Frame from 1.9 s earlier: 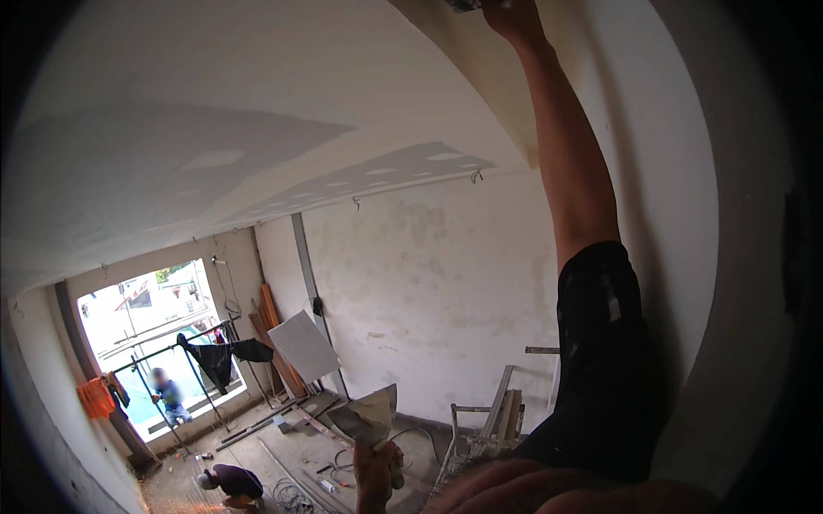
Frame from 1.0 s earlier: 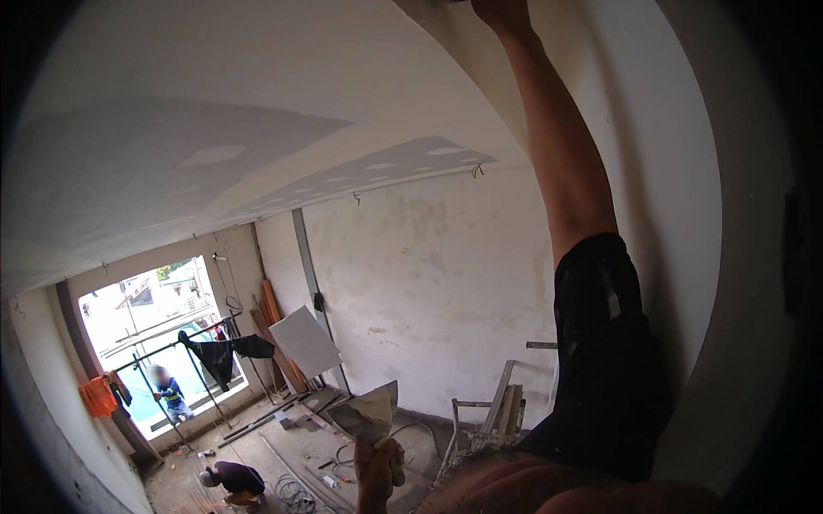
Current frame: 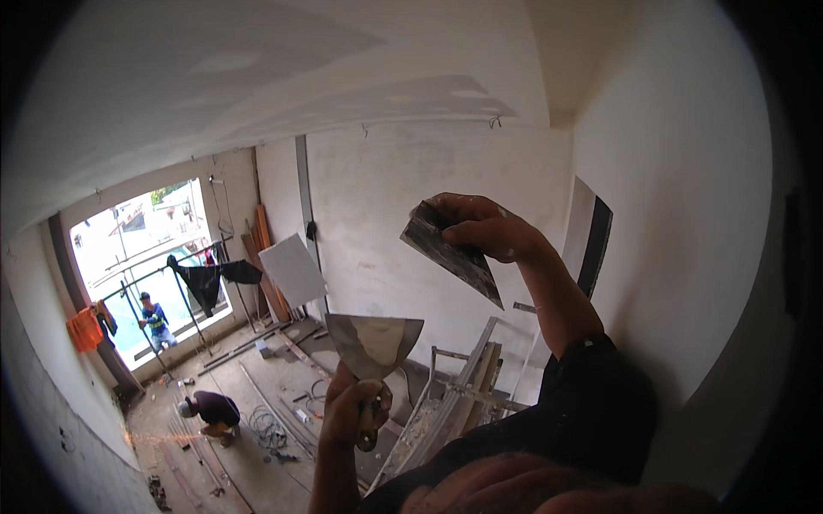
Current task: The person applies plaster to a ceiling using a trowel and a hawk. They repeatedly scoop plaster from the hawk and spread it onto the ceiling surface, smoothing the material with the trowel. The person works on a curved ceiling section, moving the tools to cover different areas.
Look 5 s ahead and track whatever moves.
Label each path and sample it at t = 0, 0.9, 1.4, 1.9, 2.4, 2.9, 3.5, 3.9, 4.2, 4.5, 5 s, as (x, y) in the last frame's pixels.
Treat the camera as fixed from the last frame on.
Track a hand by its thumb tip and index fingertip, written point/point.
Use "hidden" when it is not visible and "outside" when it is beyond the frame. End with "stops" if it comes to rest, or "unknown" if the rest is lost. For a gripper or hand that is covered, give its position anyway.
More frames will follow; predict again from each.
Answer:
wide putty knife with handle: (373, 357) (363, 332) (369, 322) (376, 332) (372, 336) (374, 335) (372, 332) stops
flat rectangular steel scraper: (450, 254) (408, 284) (473, 207) outside outside outside outside outside outside outside outside
left hand: (370, 385)/(370, 351) (376, 364)/(371, 343) (372, 358)/(369, 336) (388, 366)/(382, 339) (386, 371)/(382, 345) (387, 371)/(383, 344) (383, 367)/(379, 339) stops
right hand: (451, 236)/(427, 210) (418, 282)/(416, 267) (483, 210)/(498, 204) unknown

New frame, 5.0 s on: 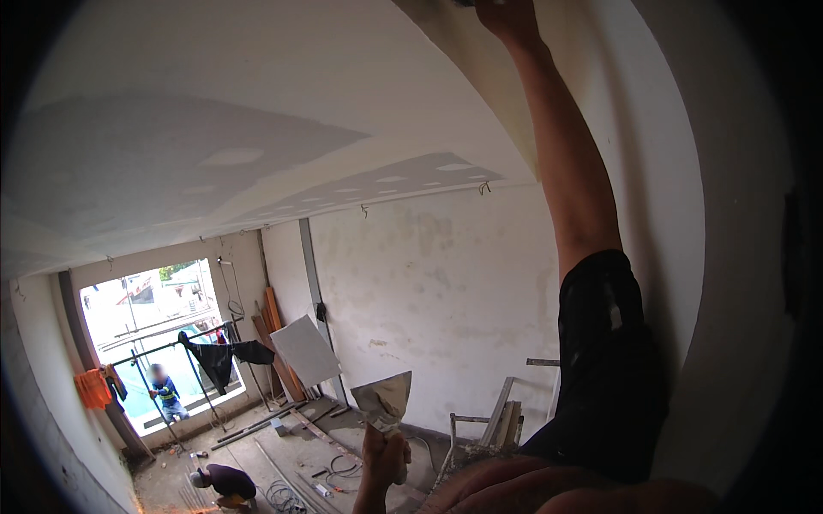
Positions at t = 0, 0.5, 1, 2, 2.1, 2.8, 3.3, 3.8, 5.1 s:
flat rectangular steel scraper: (464, 3) (497, 5) (471, 6) hidden hidden (482, 5) (463, 1) hidden outside
left hand: (397, 436)/(389, 413) (397, 439)/(391, 417) (398, 438)/(390, 415) (399, 438)/(393, 417) (399, 438)/(393, 416) (383, 459)/(386, 453) (399, 441)/(394, 418) (393, 442)/(392, 421) (391, 444)/(391, 424)

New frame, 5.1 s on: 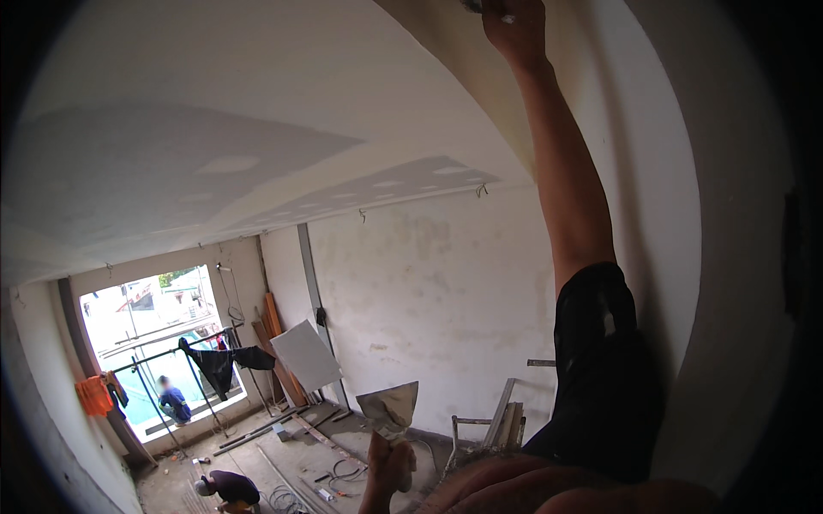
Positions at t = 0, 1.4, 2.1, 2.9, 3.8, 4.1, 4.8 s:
wide putty knife with handle: (391, 415) (391, 414) (391, 414) (385, 416) (364, 406) (360, 394) (380, 402)
flat rectangular steel scraper: (473, 5) outside outside (514, 60) (407, 355) (407, 382) (410, 367)
left hand: (395, 450)/(395, 430) (395, 448)/(393, 424) (405, 447)/(401, 422) (399, 445)/(391, 423) (379, 426)/(370, 409) (382, 417)/(368, 396) (394, 426)/(390, 417)
right hand: outside outside outside (521, 47)/(524, 22) (419, 346)/(414, 332) (426, 376)/(418, 371) (420, 370)/(416, 367)

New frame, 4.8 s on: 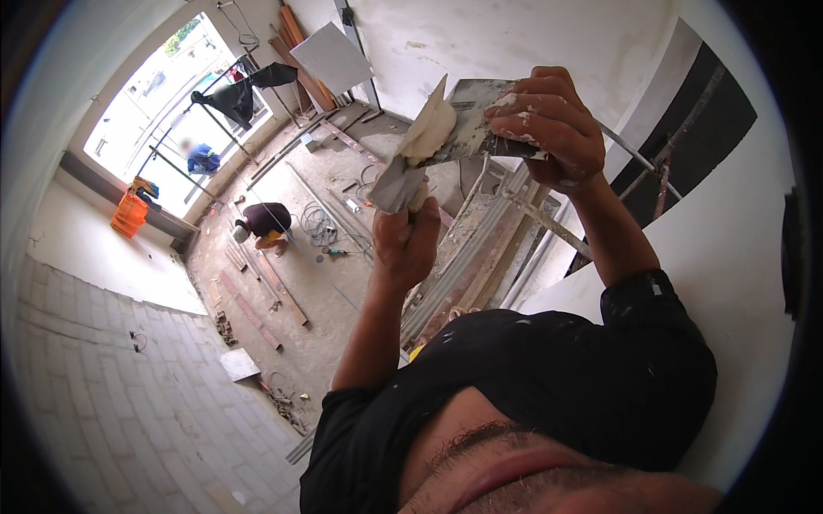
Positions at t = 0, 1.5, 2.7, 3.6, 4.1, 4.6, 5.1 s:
wide putty knife with handle: (410, 159) (400, 181) (411, 188) (403, 196) stops
flat rectangular steel scraper: (482, 120) (452, 130) hidden hidden hidden hidden hidden
left hand: (429, 207)/(426, 189) (415, 222)/(412, 198) (434, 234)/(425, 207) (425, 241)/(411, 208) stops
right hand: (502, 130)/(498, 125) (475, 129)/(471, 114) unknown

